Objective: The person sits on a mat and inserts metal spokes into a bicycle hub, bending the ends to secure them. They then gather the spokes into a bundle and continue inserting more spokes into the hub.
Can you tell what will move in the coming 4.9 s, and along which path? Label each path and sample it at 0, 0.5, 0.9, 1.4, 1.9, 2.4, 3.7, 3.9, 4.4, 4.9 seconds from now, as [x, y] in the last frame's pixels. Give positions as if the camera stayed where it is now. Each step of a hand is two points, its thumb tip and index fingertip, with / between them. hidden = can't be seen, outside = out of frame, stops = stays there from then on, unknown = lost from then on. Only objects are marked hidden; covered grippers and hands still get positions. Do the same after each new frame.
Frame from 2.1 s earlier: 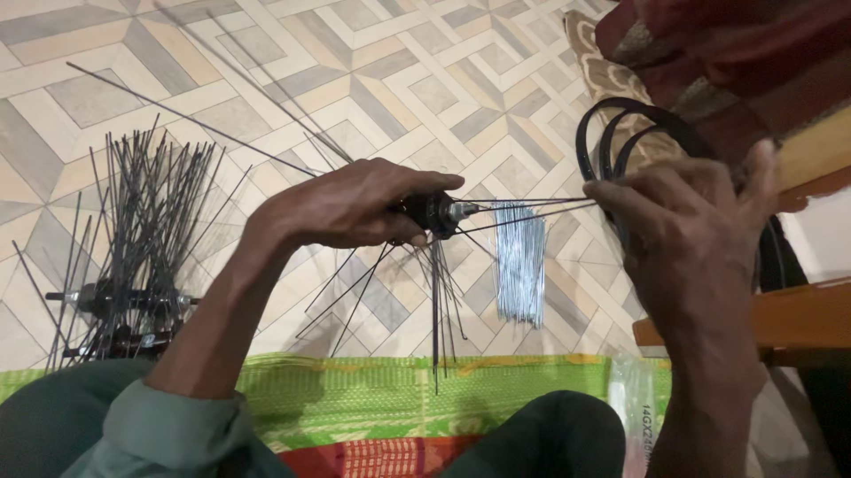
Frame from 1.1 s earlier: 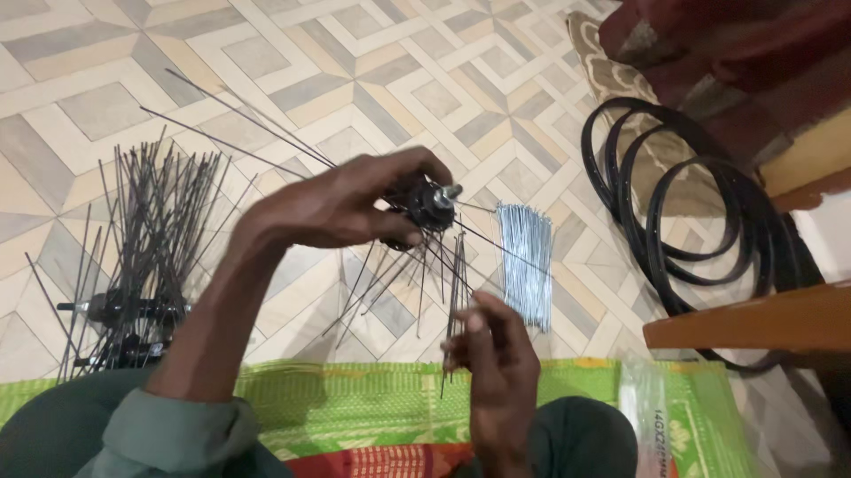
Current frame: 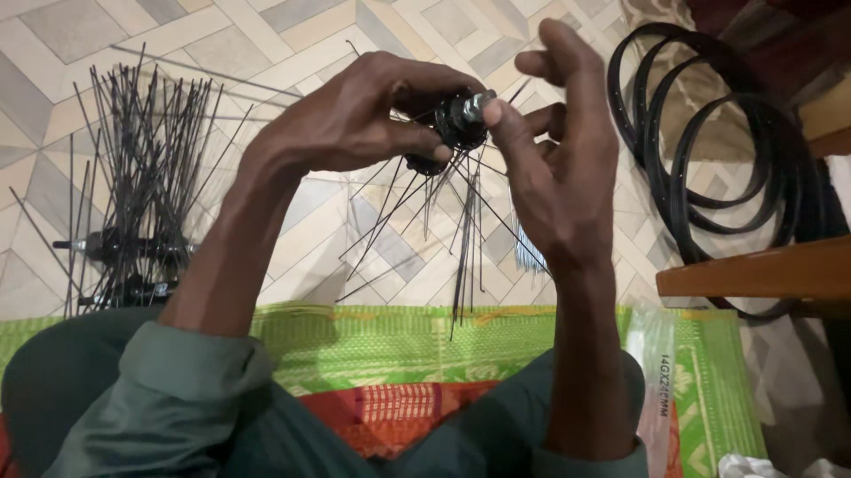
black bicycle hub: [449, 130] [461, 119] [451, 115] [441, 102] [448, 144] [456, 158] [470, 116] [469, 121] stops
bunch of black spokes: [412, 193] [413, 193] [406, 191] [412, 170] [405, 204] [413, 206] [432, 193] stops
left hand: [453, 156]/[487, 90] [450, 138]/[489, 82] [453, 135]/[486, 71] [443, 120]/[480, 44] [447, 160]/[504, 95] [452, 177]/[509, 114] [463, 152]/[512, 58] [464, 150]/[509, 46] [465, 151]/[512, 40] [459, 148]/[507, 32]
right hand: [496, 103]/[545, 33] [420, 156]/[489, 59] [438, 164]/[457, 112] [458, 205]/[498, 166] [517, 140]/[484, 146] [534, 105]/[522, 111] [520, 145]/[526, 108] [613, 116]/[656, 58] [551, 143]/[590, 81] [528, 167]/[542, 116]

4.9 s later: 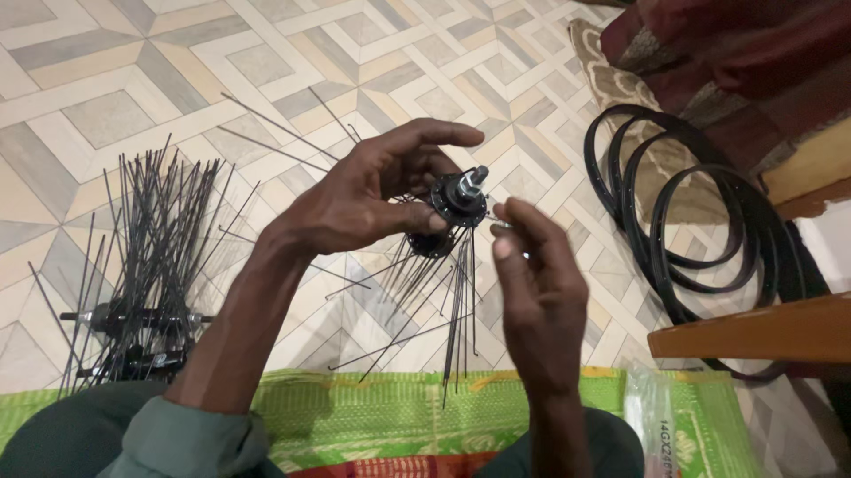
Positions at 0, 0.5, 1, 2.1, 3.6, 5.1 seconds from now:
black bicycle hub: [448, 212] [461, 220] [506, 215] [479, 212] [465, 180] [457, 196]
bunch of black spokes: [419, 272] [420, 285] [436, 217] [432, 273] [430, 269] [415, 273]
left hand: [443, 234]/[477, 144] [460, 235]/[483, 145] [361, 124]/[348, 142] [476, 229]/[491, 190] [452, 194]/[471, 161] [450, 209]/[475, 182]
right hand: [503, 246]/[512, 204] [491, 191]/[479, 169] [553, 184]/[535, 169] [512, 180]/[513, 179] [470, 286]/[439, 274] [729, 321]/[683, 300]

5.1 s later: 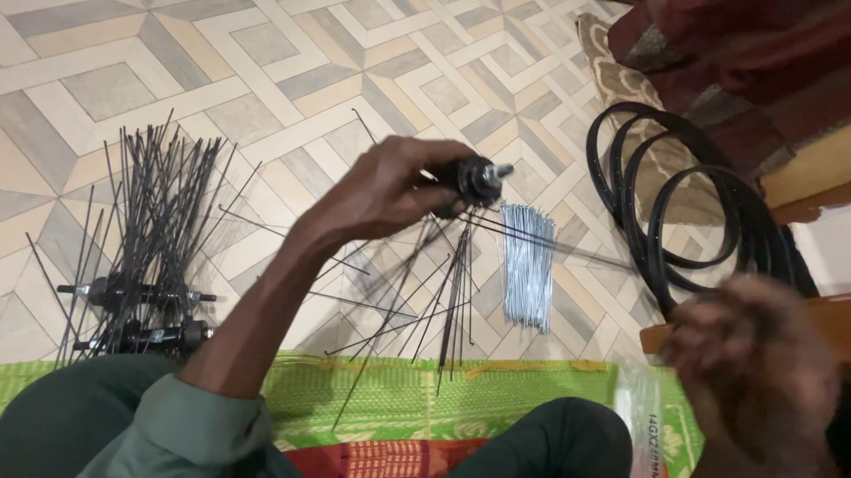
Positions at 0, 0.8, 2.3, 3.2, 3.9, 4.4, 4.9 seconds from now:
black bicycle hub: [465, 183] [469, 164] [473, 183] [571, 106] [574, 99] [483, 156] [432, 211]
bunch of black spokes: [419, 259] [425, 251] [424, 257] [496, 195] [489, 176] [413, 169] [461, 90]
left hand: [457, 196]/[484, 170] [470, 191]/[470, 158] [468, 184]/[479, 166] [488, 211]/[462, 207] [445, 253]/[400, 281] [384, 128]/[493, 143] [473, 199]/[468, 170]
right hand: [731, 318]/[686, 295] [473, 265]/[490, 238] [494, 162]/[498, 142] [633, 54]/[631, 40] [623, 36]/[626, 23] [525, 167]/[541, 175] [459, 259]/[512, 223]

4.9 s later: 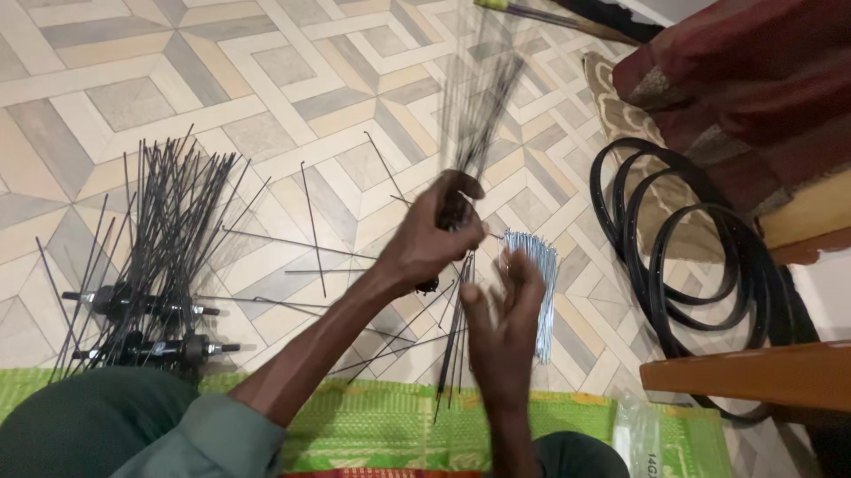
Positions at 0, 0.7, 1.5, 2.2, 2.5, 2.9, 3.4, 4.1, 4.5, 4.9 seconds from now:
black bicycle hub: [443, 239] [491, 242] [505, 256] [477, 261] [473, 249] [467, 251] [469, 240] [477, 246] [481, 233] [483, 239]
bunch of black spokes: [476, 126] [567, 179] [646, 154] [558, 170] [525, 166] [463, 149] [468, 158] [404, 322] stops
left hand: [483, 230]/[479, 201] [508, 294]/[513, 206] [478, 276]/[498, 235] [460, 298]/[487, 257] [463, 284]/[485, 236] [463, 279]/[490, 209] [455, 274]/[491, 167] [447, 299]/[470, 171] [443, 302]/[474, 209] [468, 257]/[496, 208]
right hand: [467, 287]/[520, 254] [505, 189]/[549, 150] [593, 145]/[644, 62] [513, 224]/[550, 94] [507, 237]/[540, 85] [504, 224]/[540, 140] [518, 225]/[517, 210] [511, 216]/[513, 217] [529, 202]/[532, 198] [530, 208]/[529, 207]

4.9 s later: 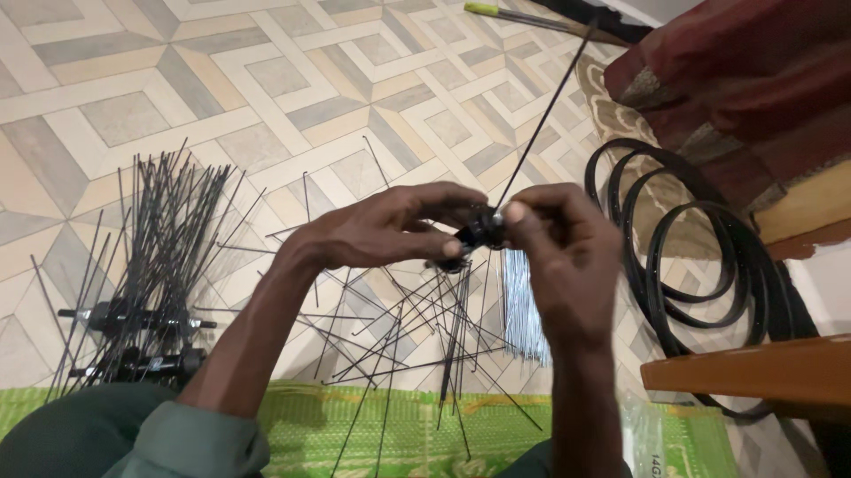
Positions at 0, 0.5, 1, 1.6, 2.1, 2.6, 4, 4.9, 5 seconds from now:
black bicycle hub: [471, 239] [458, 213] [442, 171] [476, 303] [579, 346] [555, 372] [569, 371] stops
bunch of black spokes: [392, 325] [392, 325] [392, 325] [392, 325] [392, 325] [397, 291] [376, 274] [409, 288] [408, 289]
small bundle of black spokes: [453, 345] [453, 345] [453, 345] [453, 345] [453, 345] [453, 345] [446, 315] [446, 328] [446, 328]
left hand: [456, 257]/[484, 209] [453, 221]/[468, 185] [433, 177]/[439, 139] [473, 305]/[509, 302] [355, 217]/[342, 204] [292, 271]/[290, 243] [337, 252]/[342, 247] [311, 260]/[300, 248] [306, 266]/[297, 251]
right hand: [515, 207]/[515, 206] [452, 248]/[459, 220] [408, 331]/[414, 334] [464, 296]/[429, 293] [563, 356]/[580, 339] [537, 355]/[565, 347] [443, 239]/[436, 229] [476, 309]/[474, 307] [471, 309]/[470, 309]

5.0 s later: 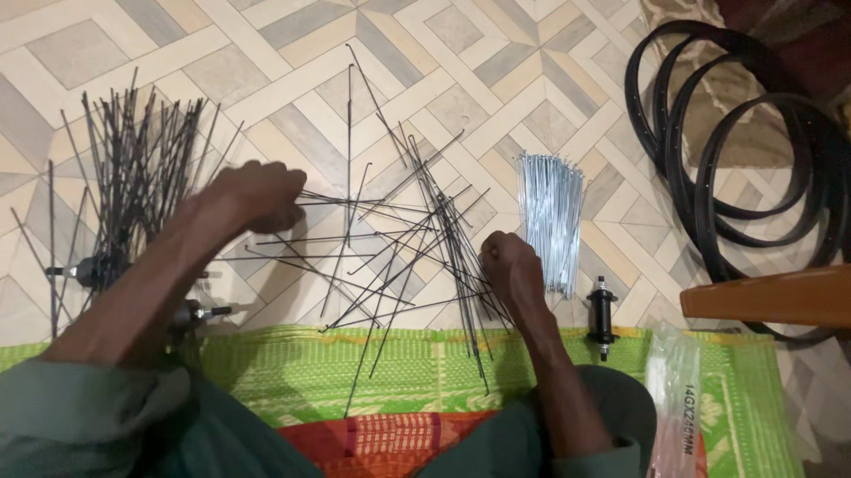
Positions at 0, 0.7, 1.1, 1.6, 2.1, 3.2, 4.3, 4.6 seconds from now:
bunch of black spokes: [382, 239] [373, 244] [379, 234] [383, 233] [381, 234] [352, 186] [327, 221] [327, 221]
small bundle of black spokes: [461, 272] [461, 272] [461, 272] [468, 266] [461, 263] [525, 333] [406, 85] [324, 70]
left hand: [298, 212]/[289, 196] [310, 225]/[312, 218] [315, 233]/[312, 228] [344, 233]/[344, 228] [334, 326]/[342, 247] [344, 222]/[336, 206] [429, 155]/[448, 141] [340, 90]/[368, 123]
right hand: [487, 251]/[487, 250] [487, 268]/[495, 257] [532, 261]/[532, 244] [461, 293]/[457, 280] [428, 334]/[457, 267] [564, 356]/[544, 349] [400, 152]/[385, 138] [375, 191]/[368, 165]

